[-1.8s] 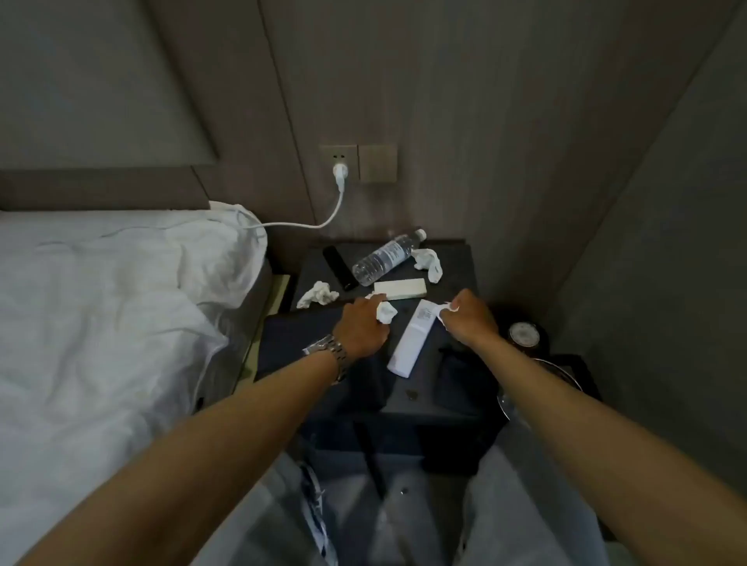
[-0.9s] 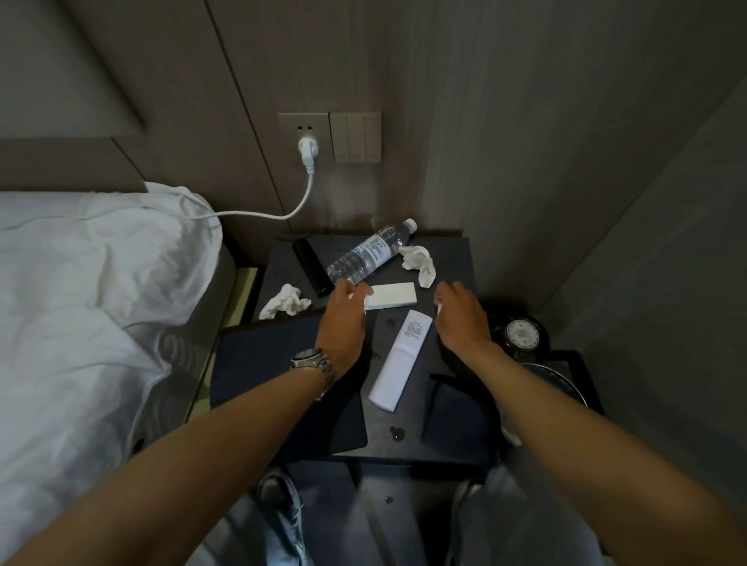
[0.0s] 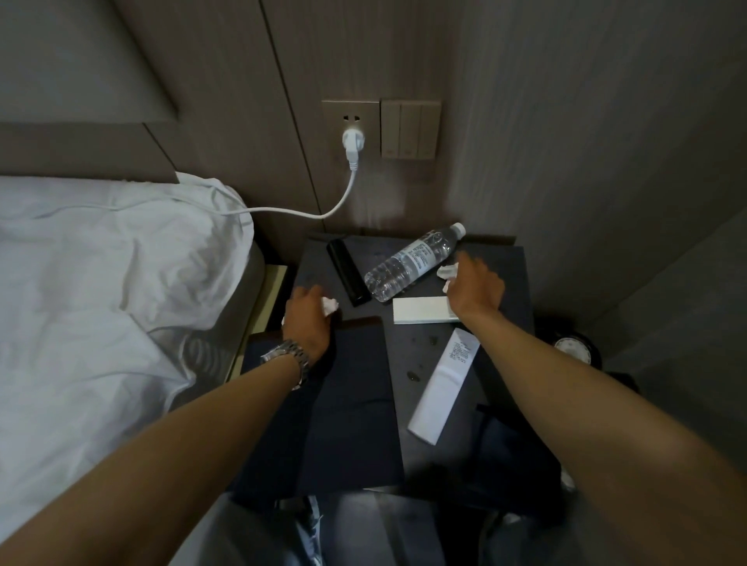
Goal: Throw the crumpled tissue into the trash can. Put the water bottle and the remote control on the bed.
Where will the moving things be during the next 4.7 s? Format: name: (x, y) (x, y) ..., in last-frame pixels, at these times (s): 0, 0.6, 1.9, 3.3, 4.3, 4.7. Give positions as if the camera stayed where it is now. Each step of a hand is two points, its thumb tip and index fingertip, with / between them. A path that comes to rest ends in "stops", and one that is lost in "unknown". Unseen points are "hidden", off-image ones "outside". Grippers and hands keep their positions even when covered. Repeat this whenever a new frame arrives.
crumpled white tissue: (286, 320) (414, 283) hidden hidden hidden hidden
crumpled white tissue: (448, 274) (445, 297) (657, 446) hidden hidden hidden
left hand: (328, 309)/(324, 305) (426, 296)/(407, 283) (651, 462)/(654, 452) (548, 365)/(552, 382) (411, 283)/(394, 263) (411, 289)/(390, 272)
right hand: (453, 281)/(461, 262) (462, 272)/(456, 276) (647, 455)/(658, 451) (551, 368)/(537, 355) (414, 322)/(415, 296) (421, 324)/(418, 298)

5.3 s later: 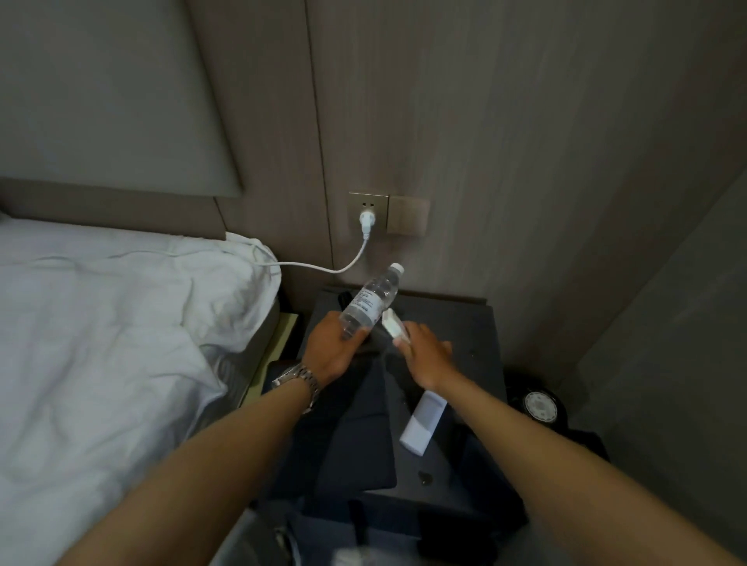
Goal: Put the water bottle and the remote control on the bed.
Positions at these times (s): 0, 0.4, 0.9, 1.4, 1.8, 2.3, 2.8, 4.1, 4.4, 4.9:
clear plastic water bottle: (370, 303) (298, 297) (166, 272) (139, 262) (144, 254) (141, 266) stops
small white remote with display: (394, 327) (324, 331) (200, 298) (169, 269) (176, 267) stops
black remote control: (345, 300) (345, 300) (345, 300) (345, 300) (345, 300) (345, 300) (354, 317) (365, 304) (358, 293) (239, 256)
long white remote control: (425, 420) (425, 420) (425, 420) (425, 420) (425, 420) (425, 420) (425, 420) (427, 382) (395, 342) (263, 289)
left hand: (372, 325)/(358, 330) (300, 321)/(290, 334) (173, 283)/(155, 301) (145, 278)/(116, 286) (158, 268)/(124, 251) (222, 266)/(216, 248) (357, 328)/(354, 306) (364, 316)/(354, 307) (357, 299)/(350, 298) (231, 268)/(226, 264)
right hand: (398, 336)/(397, 333) (331, 318)/(316, 326) (198, 289)/(211, 279) (173, 270)/(175, 264) (168, 278)/(188, 268) (244, 284)/(256, 279) (397, 358)/(408, 349) (408, 362)/(443, 330) (379, 324)/(411, 302) (263, 269)/(262, 276)

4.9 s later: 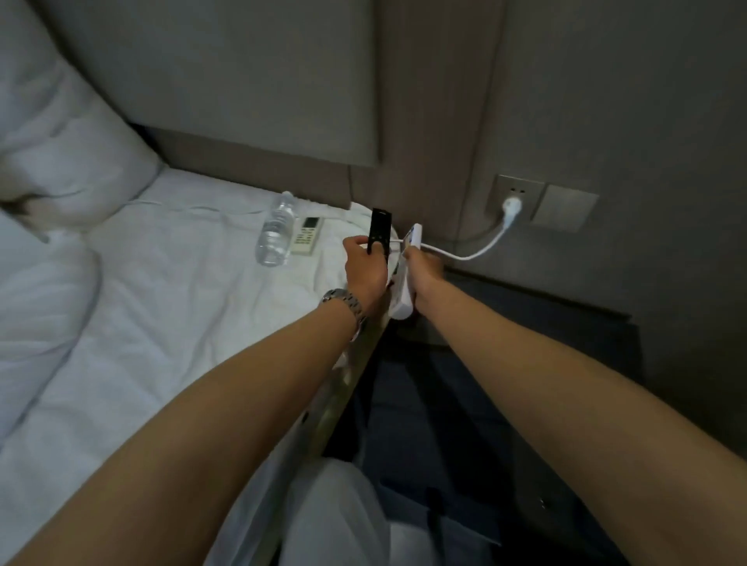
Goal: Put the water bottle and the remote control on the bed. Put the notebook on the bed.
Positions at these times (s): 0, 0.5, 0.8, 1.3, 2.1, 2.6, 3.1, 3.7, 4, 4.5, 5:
black remote control: (379, 233) (253, 221) (236, 234) (233, 238) (230, 257) stops
long white remote control: (406, 273) (287, 249) (256, 254) (249, 245) (247, 259) stops
dark navy notebook: (438, 414) (438, 414) (438, 414) (438, 414) (438, 414) (428, 403) (433, 369) (463, 329) (457, 312) (402, 268) (319, 242)
left hand: (373, 245)/(367, 240) (247, 236)/(242, 232) (232, 249)/(230, 246) (242, 249)/(230, 240) (439, 349)/(412, 342) (411, 389)/(369, 371) (396, 370)/(392, 336) (438, 365)/(432, 327) (445, 337)/(446, 304) (382, 269)/(370, 264) (305, 250)/(291, 227)
right hand: (404, 251)/(399, 257) (271, 243)/(283, 237) (251, 251)/(245, 249) (267, 259)/(264, 246) (446, 354)/(445, 362) (472, 397)/(495, 383) (493, 403)/(508, 357) (522, 357)/(522, 324) (498, 331)/(515, 286) (413, 305)/(432, 284) (329, 261)/(337, 252)

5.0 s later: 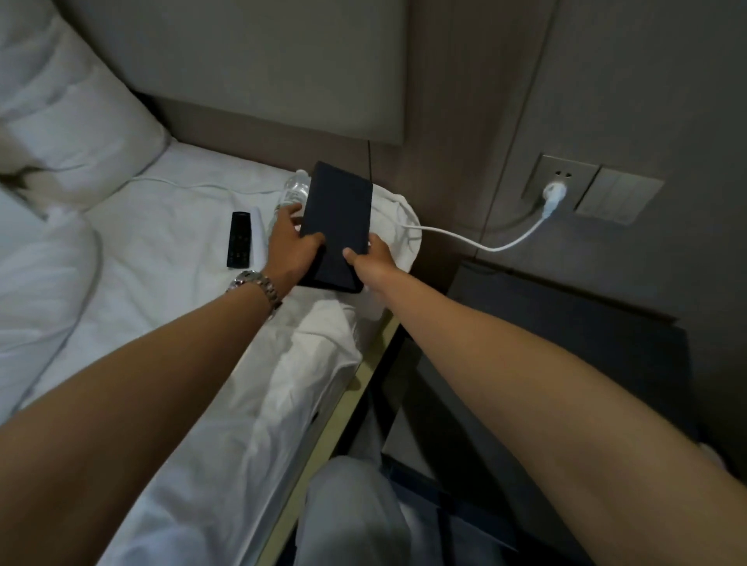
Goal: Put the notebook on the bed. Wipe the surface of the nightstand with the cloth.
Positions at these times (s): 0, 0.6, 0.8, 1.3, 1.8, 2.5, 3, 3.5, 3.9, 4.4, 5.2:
dark navy notebook: (335, 226) (322, 214) (327, 215) (322, 222) stops
dark cloth with loop: hidden hidden hidden hidden hidden outside outside outside (737, 505) (718, 399) (633, 325)
left hand: (320, 237)/(304, 210) (306, 225)/(301, 201) (312, 227)/(303, 196) (354, 254)/(345, 224) (535, 392)/(515, 384) outside/(665, 524) (630, 522)/(632, 487) (551, 428)/(541, 392) (568, 374)/(554, 354) (572, 353)/(561, 338) (571, 339)/(556, 332)
right hand: (346, 249)/(355, 240) (327, 235)/(344, 235) (329, 233)/(350, 224) (345, 276)/(356, 261) (527, 403)/(517, 390) outside/(688, 527) (643, 553)/(671, 518) (626, 514)/(665, 489) (629, 454)/(665, 434) (627, 376)/(657, 359) (567, 315)/(590, 298)

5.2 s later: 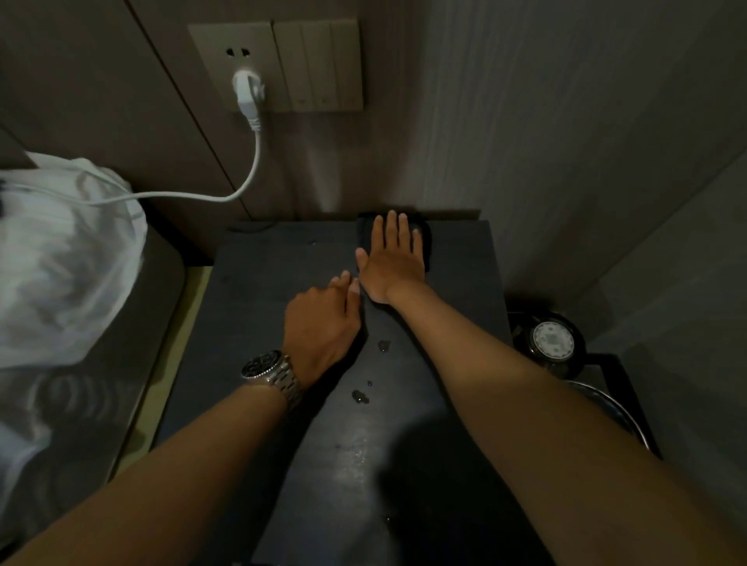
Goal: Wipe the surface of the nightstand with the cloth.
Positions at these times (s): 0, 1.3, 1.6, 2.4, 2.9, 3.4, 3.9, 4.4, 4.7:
dark cloth with loop: (393, 242) (251, 242) (242, 254) (226, 352) (211, 435) (207, 495) (226, 517) (318, 537) (381, 531)
left hand: (354, 281)/(348, 276) (192, 313)/(207, 330) (175, 307)/(199, 313) (134, 362)/(174, 357) (114, 419)/(169, 414) (104, 476)/(152, 495) (153, 519)/(177, 513) (258, 537)/(241, 488) (296, 509)/(277, 473)
right hand: (362, 247)/(384, 217) (214, 255)/(235, 220) (208, 267)/(228, 230) (200, 369)/(210, 322) (178, 462)/(192, 402) (168, 528)/(182, 460) (195, 562)/(197, 487) outside/(300, 484) (350, 561)/(371, 487)

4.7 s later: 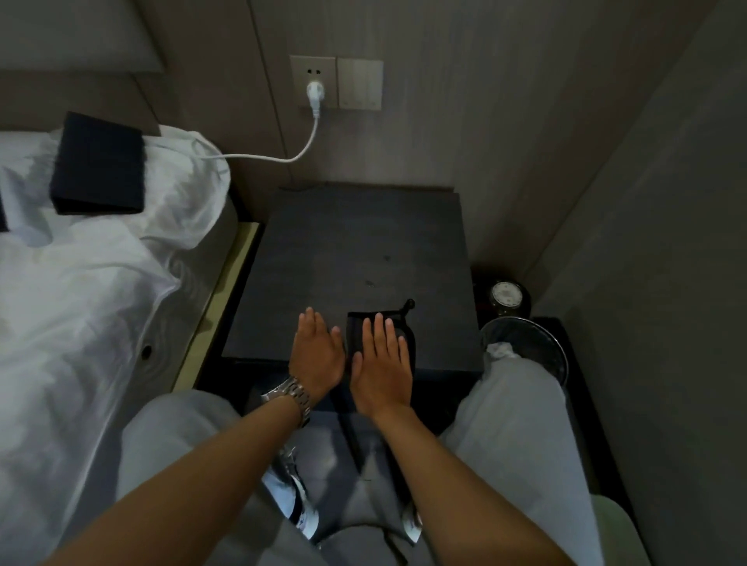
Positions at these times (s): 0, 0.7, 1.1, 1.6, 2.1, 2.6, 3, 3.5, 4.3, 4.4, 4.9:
dark cloth with loop: (381, 340) (410, 306) (406, 264) (394, 223) (376, 215) (334, 224) (316, 234) (334, 243) (354, 283) (348, 289) (328, 318)
left hand: (331, 327)/(314, 324) (345, 300)/(328, 281) (342, 268)/(329, 252) (338, 258)/(330, 246) (331, 255)/(324, 241) (293, 258)/(282, 244) (288, 273)/(278, 250) (289, 282)/(280, 261) (292, 303)/(282, 280) (292, 307)/(282, 284) (281, 315)/(275, 294)
right hand: (362, 350)/(375, 320) (392, 310)/(404, 282) (389, 268)/(400, 244) (377, 226)/(386, 207) (357, 218)/(368, 199) (315, 229)/(325, 208) (297, 239)/(305, 216) (316, 249)/(322, 227) (332, 289)/(344, 263) (327, 296)/(338, 269) (305, 327)/(318, 296)

